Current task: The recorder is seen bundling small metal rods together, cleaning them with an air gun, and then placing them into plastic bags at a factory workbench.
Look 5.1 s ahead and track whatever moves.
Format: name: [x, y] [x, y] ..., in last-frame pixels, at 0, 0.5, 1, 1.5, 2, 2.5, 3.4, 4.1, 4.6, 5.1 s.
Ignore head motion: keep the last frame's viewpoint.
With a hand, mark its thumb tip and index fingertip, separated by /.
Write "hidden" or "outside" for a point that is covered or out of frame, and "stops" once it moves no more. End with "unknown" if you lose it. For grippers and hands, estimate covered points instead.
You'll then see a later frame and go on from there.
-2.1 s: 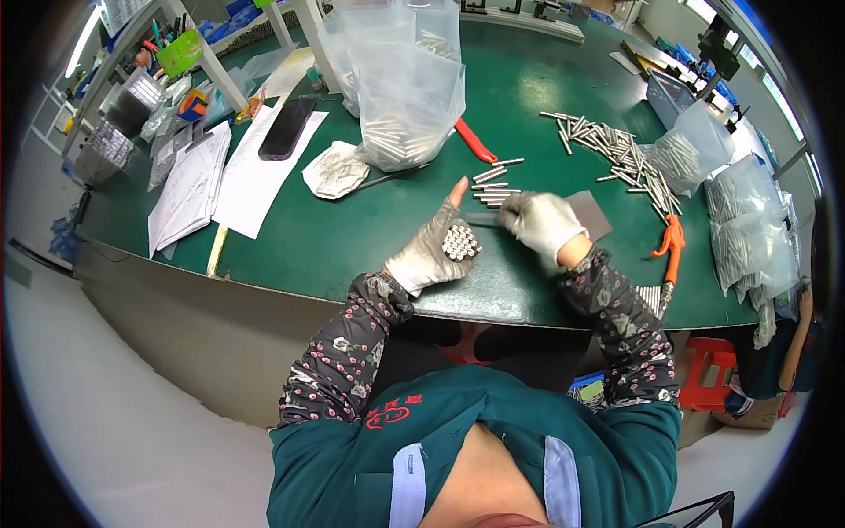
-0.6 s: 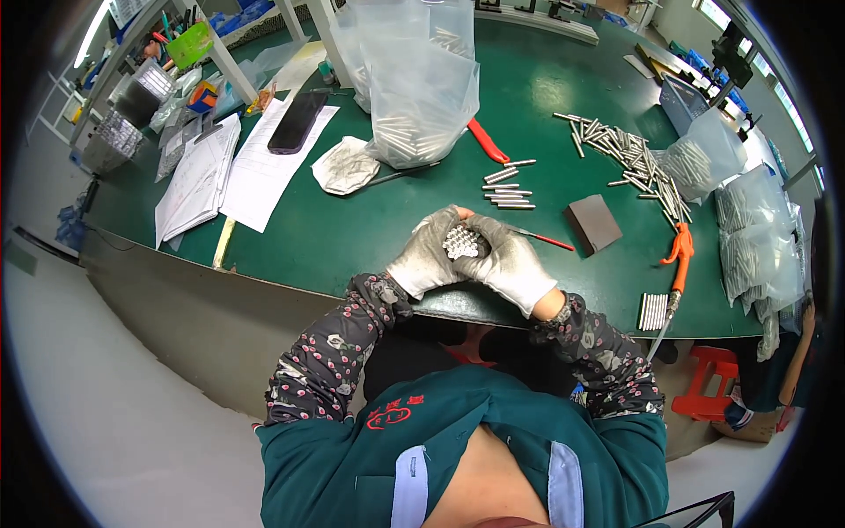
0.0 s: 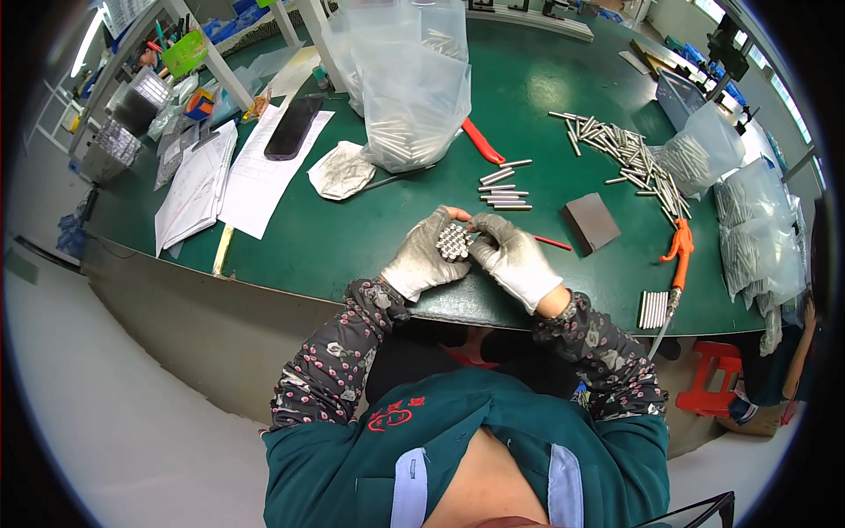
flat file with red handle: [524, 234] [495, 226] [505, 231] [480, 235] [477, 231] [445, 247] [445, 246] [443, 250] [447, 248] [479, 222]
right hand: [473, 245]/[470, 225] [494, 237]/[496, 218] [515, 232]/[517, 221] [484, 233]/[494, 225] [483, 230]/[498, 217] [457, 252]/[447, 238] [466, 245]/[461, 236] [464, 247]/[461, 239] [465, 245]/[464, 240] [484, 225]/[496, 215]

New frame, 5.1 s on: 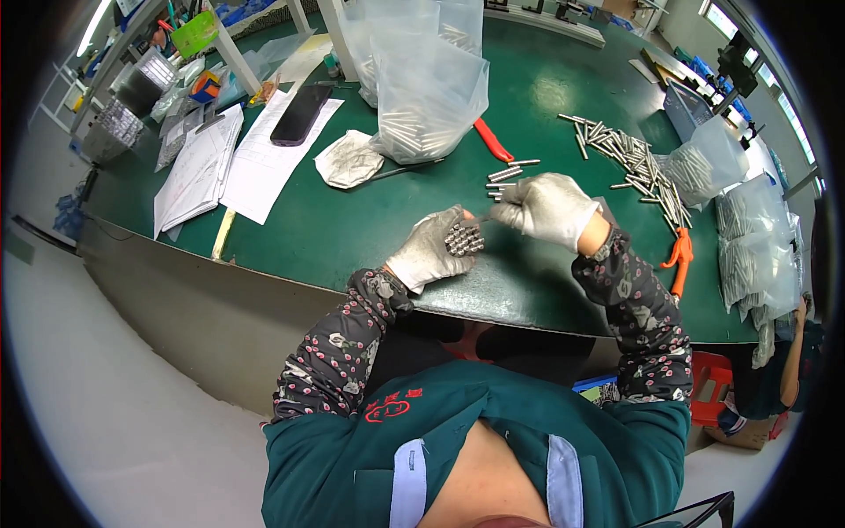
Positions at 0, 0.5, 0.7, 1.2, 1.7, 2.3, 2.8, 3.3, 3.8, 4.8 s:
flat file with red handle: [486, 218] [488, 209] [474, 231] [493, 215] [493, 217] [480, 209] [512, 219] [559, 223] stops
gray-brown sanding block: [603, 211] [603, 211] [603, 211] [603, 211] [603, 211] [603, 211] [603, 211] [589, 219] [529, 199] [519, 205]
left hand: [474, 264]/[474, 227] [467, 272]/[472, 227] [462, 272]/[468, 227] [467, 274]/[470, 228] [468, 271]/[470, 232] [470, 269]/[475, 206] [470, 274]/[466, 194] [467, 268]/[462, 189] [471, 269]/[464, 190] [474, 266]/[472, 196]
right hand: [490, 221]/[501, 212] [486, 213]/[500, 202] [478, 233]/[490, 220] [488, 218]/[498, 210] [496, 215]/[500, 214] [484, 209]/[494, 202] [520, 215]/[515, 206] [562, 230]/[587, 192] [497, 229]/[495, 202] [491, 241]/[486, 216]

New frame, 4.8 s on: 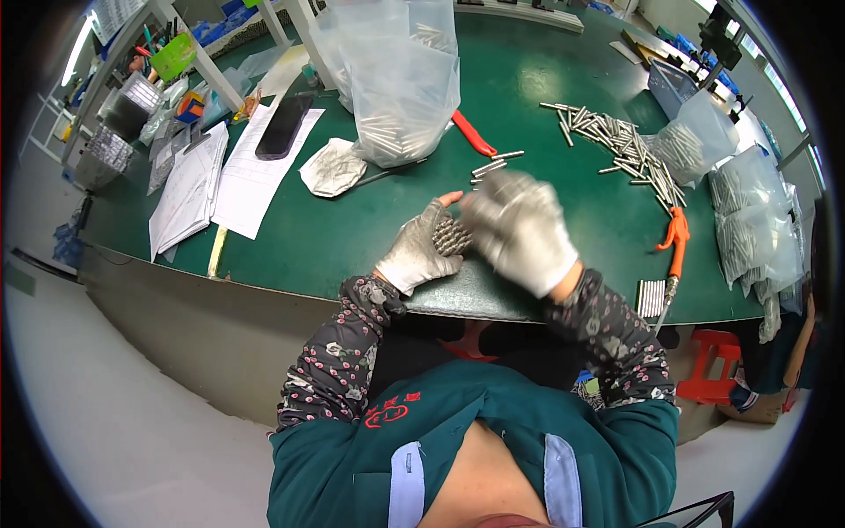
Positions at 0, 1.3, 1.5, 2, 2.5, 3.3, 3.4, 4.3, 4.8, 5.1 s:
gray-brown sanding block: [491, 201] [492, 186] [460, 211] [466, 203] [474, 195] [533, 207] [536, 209] [559, 227] stops
left hand: [465, 264]/[459, 194] [463, 268]/[448, 188] [460, 265]/[442, 178] [464, 268]/[445, 180] [462, 264]/[443, 176] [460, 269]/[455, 191] [460, 267]/[462, 199] [475, 276]/[459, 183] stops
right hand: [479, 238]/[472, 213] [475, 219]/[468, 191] [469, 227]/[458, 202] [464, 224]/[451, 198] [475, 210]/[467, 187] [507, 222]/[505, 199] [498, 237]/[496, 211] [458, 262]/[464, 222] [458, 259]/[467, 224] [462, 263]/[469, 230]

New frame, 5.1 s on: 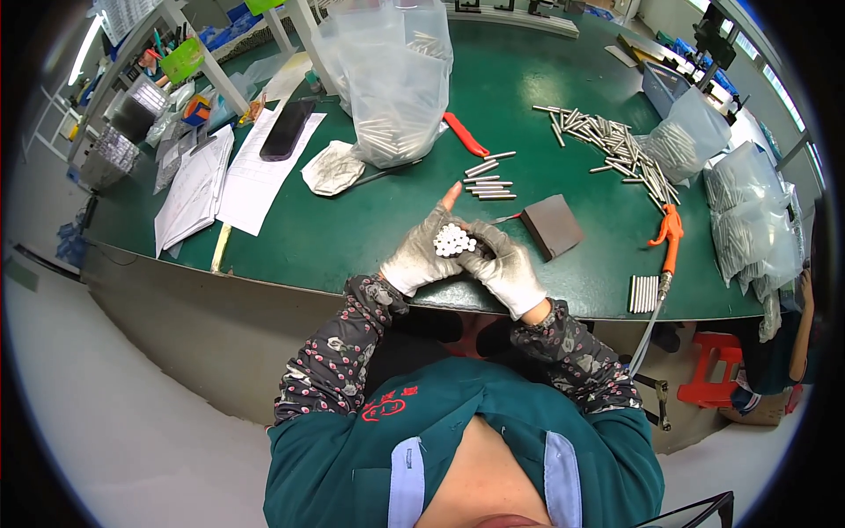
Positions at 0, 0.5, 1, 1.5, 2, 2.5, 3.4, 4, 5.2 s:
orange air gun: [671, 230] [671, 230] [671, 230] [671, 230] [671, 230] [671, 230] [671, 230] [692, 230] [592, 275]
left hand: [471, 273]/[452, 184] [473, 274]/[454, 188] [474, 270]/[454, 184] [473, 268]/[451, 181] [471, 268]/[449, 183] [470, 269]/[456, 185] [459, 263]/[454, 233] [469, 265]/[465, 235] [473, 265]/[475, 236]
right hand: [456, 261]/[464, 229] [462, 261]/[465, 232] [460, 256]/[465, 229] [460, 254]/[465, 228] [468, 255]/[473, 231] [477, 250]/[478, 233] [561, 227]/[582, 196] [684, 250]/[682, 252] [588, 317]/[605, 305]

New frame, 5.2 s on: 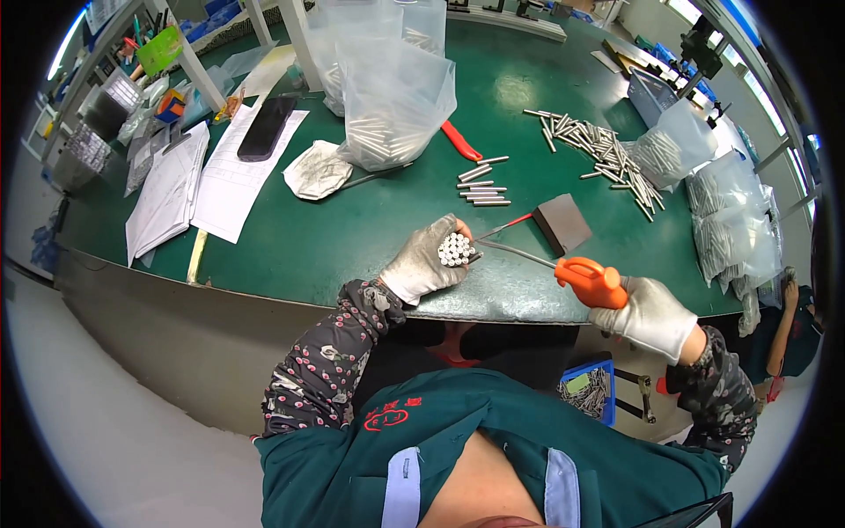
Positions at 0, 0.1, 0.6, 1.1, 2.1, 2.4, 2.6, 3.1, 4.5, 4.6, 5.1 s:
bundle of small metal rods: [456, 249] [455, 251] [453, 250] [447, 250] [444, 249] [442, 248] [443, 245] [442, 247] [481, 221] [491, 214] [487, 209]
orange air gun: [590, 282] [587, 283] [572, 288] [570, 289] [634, 219] [623, 220] stops
left hand: [465, 272]/[467, 243] [465, 272]/[466, 244] [465, 274]/[465, 241] [461, 275]/[464, 210] [461, 275]/[461, 222] [458, 274]/[460, 225] [458, 272]/[460, 225] [459, 272]/[460, 224] [432, 272]/[425, 219] [430, 272]/[424, 222] [424, 267]/[421, 217]
right hand: [587, 323]/[599, 310] [583, 324]/[594, 311] [572, 321]/[578, 309] [569, 323]/[568, 305] [632, 232]/[633, 221] [628, 235]/[636, 227] [630, 238]/[638, 230] [539, 273]/[550, 245] [491, 188]/[482, 191] [482, 191]/[478, 192] [492, 188]/[483, 192]

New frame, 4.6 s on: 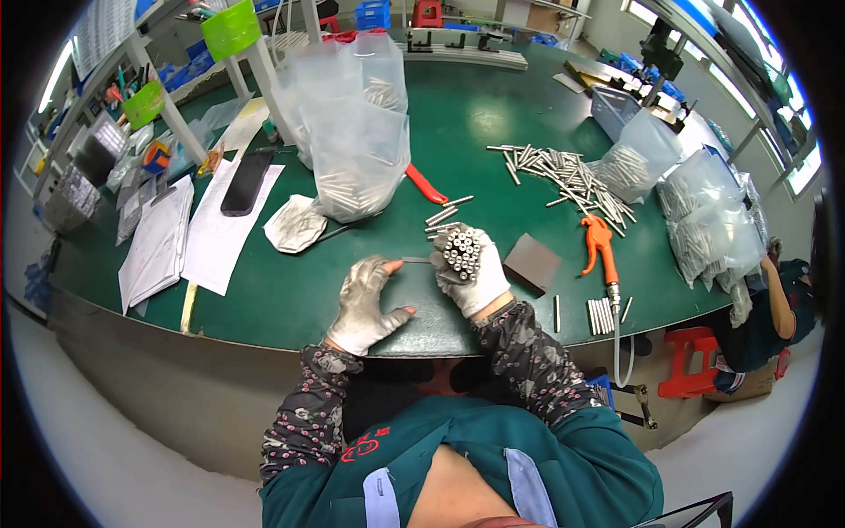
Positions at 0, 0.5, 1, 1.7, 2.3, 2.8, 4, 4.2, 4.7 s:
bundle of small metal rods: [461, 252] [457, 248] [445, 297] hidden hidden hidden hidden hidden hidden
clear plastic bag of rods: [359, 164] [359, 164] [359, 164] [347, 179] [362, 160] [351, 153] [375, 160] stops
left hand: [407, 313]/[397, 266] [401, 309]/[394, 261] [340, 225]/[337, 188] [320, 170]/[330, 157] [315, 165]/[330, 148] [293, 136]/[292, 128] [548, 315]/[570, 308] [560, 313]/[589, 308] [569, 325]/[588, 313]
right hand: [450, 231]/[446, 233] [460, 227]/[451, 232] [442, 261]/[443, 262] [331, 143]/[336, 132] [441, 134]/[411, 132] [420, 118]/[406, 105] [614, 340]/[619, 338] [625, 336]/[626, 340] [619, 327]/[620, 312]

